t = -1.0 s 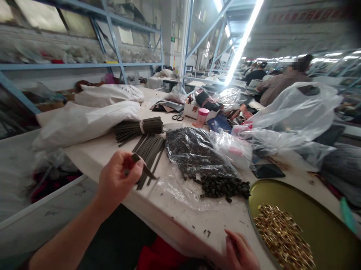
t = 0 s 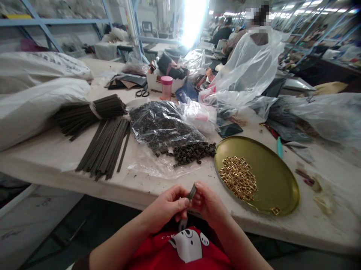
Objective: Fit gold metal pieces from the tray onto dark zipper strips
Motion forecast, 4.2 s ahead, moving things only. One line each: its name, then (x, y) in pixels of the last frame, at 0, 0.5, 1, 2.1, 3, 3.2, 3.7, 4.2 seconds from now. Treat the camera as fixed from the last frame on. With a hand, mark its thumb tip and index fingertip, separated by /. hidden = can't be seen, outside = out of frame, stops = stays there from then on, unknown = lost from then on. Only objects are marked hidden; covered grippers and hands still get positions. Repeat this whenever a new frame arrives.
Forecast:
dark slotted strip: (191, 194) (191, 194) (188, 204) (190, 196) (188, 179) (183, 175) (181, 180) (183, 190)
small dark loop: hidden hidden hidden hidden (198, 161) (197, 162) (191, 185) (189, 194)
left hand: (191, 201)/(189, 202) (195, 200)/(190, 202) (193, 203)/(187, 208) (186, 205)/(187, 206) (187, 184)/(183, 189) (185, 179)/(183, 183) (188, 184)/(188, 187) (186, 196)/(187, 200)
right hand: (195, 184)/(199, 194) (194, 195)/(192, 199) (191, 200)/(187, 205) (200, 195)/(202, 202) (202, 163)/(200, 164) (198, 165)/(197, 166) (193, 188)/(192, 190) (194, 197)/(190, 199)

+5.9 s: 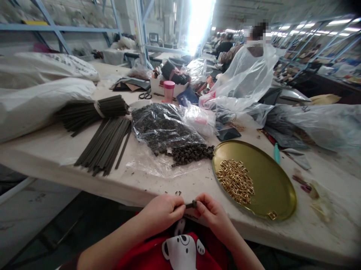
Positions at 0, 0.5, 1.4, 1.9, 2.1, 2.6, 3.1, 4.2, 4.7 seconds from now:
dark slotted strip: (188, 205) (189, 200) (193, 184) (193, 182) (192, 181) (192, 178) (187, 184) (187, 186) (186, 187)
gold metal buckle: hidden hidden hidden hidden (224, 159) (207, 179) (190, 194) (190, 194) (191, 198)
left hand: (184, 207)/(180, 218) (187, 202)/(184, 214) (191, 186)/(189, 196) unknown
right hand: (196, 202)/(197, 209) (191, 204)/(191, 205) (212, 180)/(212, 182) (226, 162)/(228, 161) (224, 159)/(225, 158) (207, 177)/(207, 185) (192, 192)/(191, 200) (194, 195)/(190, 192) (197, 195)/(193, 194)

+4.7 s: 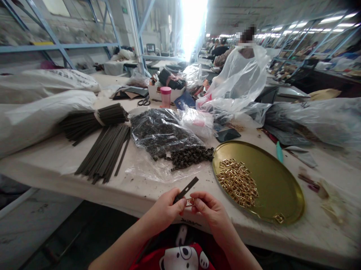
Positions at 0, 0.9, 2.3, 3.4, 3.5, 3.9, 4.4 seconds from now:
dark slotted strip: (184, 191) (187, 193) (191, 196) (194, 201) stops
left hand: (186, 201)/(187, 205) (189, 202)/(188, 208) (184, 203)/(188, 208) (188, 208)/(189, 216) (188, 207)/(186, 213) (189, 204)/(185, 211) (187, 203)/(185, 209)
right hand: (196, 199)/(191, 198) (194, 198)/(195, 201) (190, 200)/(187, 194) (194, 202)/(192, 208) (192, 203)/(192, 208) (190, 203)/(191, 205) (190, 203)/(193, 206)

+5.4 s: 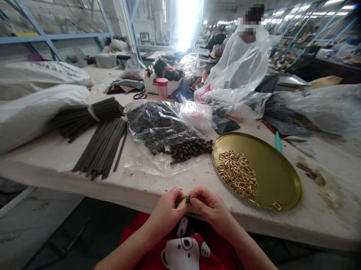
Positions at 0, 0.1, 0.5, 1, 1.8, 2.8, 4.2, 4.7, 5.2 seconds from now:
dark slotted strip: (185, 201) (185, 201) (185, 202) (184, 198) (182, 199) (186, 203) (191, 204) (191, 207) (191, 208)
left hand: (187, 202)/(183, 206) (186, 201)/(184, 205) (186, 202)/(184, 205) (187, 202)/(188, 201) (186, 202)/(189, 199) (191, 205)/(194, 203) (190, 203)/(188, 204) stops
right hand: (191, 201)/(190, 203) (191, 201)/(191, 203) (191, 201)/(192, 200) (193, 199)/(193, 199) (191, 204)/(189, 195) (198, 203)/(194, 197) (198, 208)/(193, 202) (198, 210)/(192, 204) (199, 212)/(192, 206)

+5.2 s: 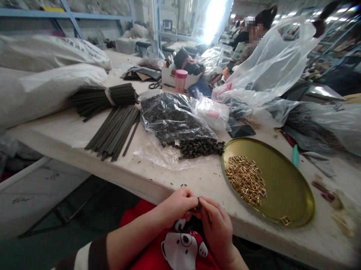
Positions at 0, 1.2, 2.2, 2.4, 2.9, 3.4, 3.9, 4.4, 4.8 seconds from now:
dark slotted strip: (197, 205) (192, 202) (204, 207) (195, 205) (196, 187) (194, 183) (200, 181) (195, 184) (194, 185)
gold metal buckle: (199, 203) (197, 200) (209, 208) (199, 206) (202, 189) (200, 185) hidden hidden hidden
small dark loop: hidden hidden hidden hidden hidden (221, 149) (206, 178) (201, 182) (200, 184)
left hand: (198, 203)/(195, 201) (197, 208)/(199, 202) (203, 212)/(212, 209) (203, 211)/(205, 213) (204, 188)/(198, 194) (203, 183)/(197, 189) (209, 180)/(202, 185) (206, 184)/(200, 188) (199, 186)/(200, 186)
right hand: (204, 210)/(199, 202) (201, 210)/(198, 201) (207, 204)/(205, 193) (204, 200)/(202, 192) (227, 164)/(225, 163) (220, 152)/(219, 148) (209, 179)/(201, 174) (207, 183)/(205, 187) (203, 185)/(202, 186)

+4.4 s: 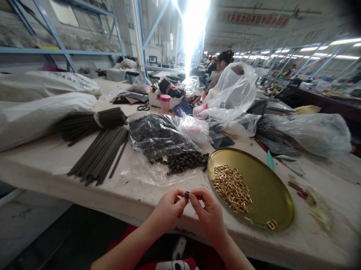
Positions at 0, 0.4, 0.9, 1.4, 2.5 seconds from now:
dark slotted strip: (182, 198) (181, 199) (179, 201) (179, 207) (186, 205)
gold metal buckle: hidden hidden hidden (187, 198) (192, 205)
small dark loop: (187, 195) (187, 197) (185, 196) (183, 203) (188, 205)
left hand: (190, 196)/(187, 201) (186, 199)/(187, 200) (186, 198)/(186, 197) (182, 208)/(185, 201) (183, 208)/(182, 215)
right hand: (191, 196)/(190, 199) (188, 198)/(188, 199) (191, 204)/(186, 197) (188, 204)/(189, 199) (188, 209)/(189, 203)

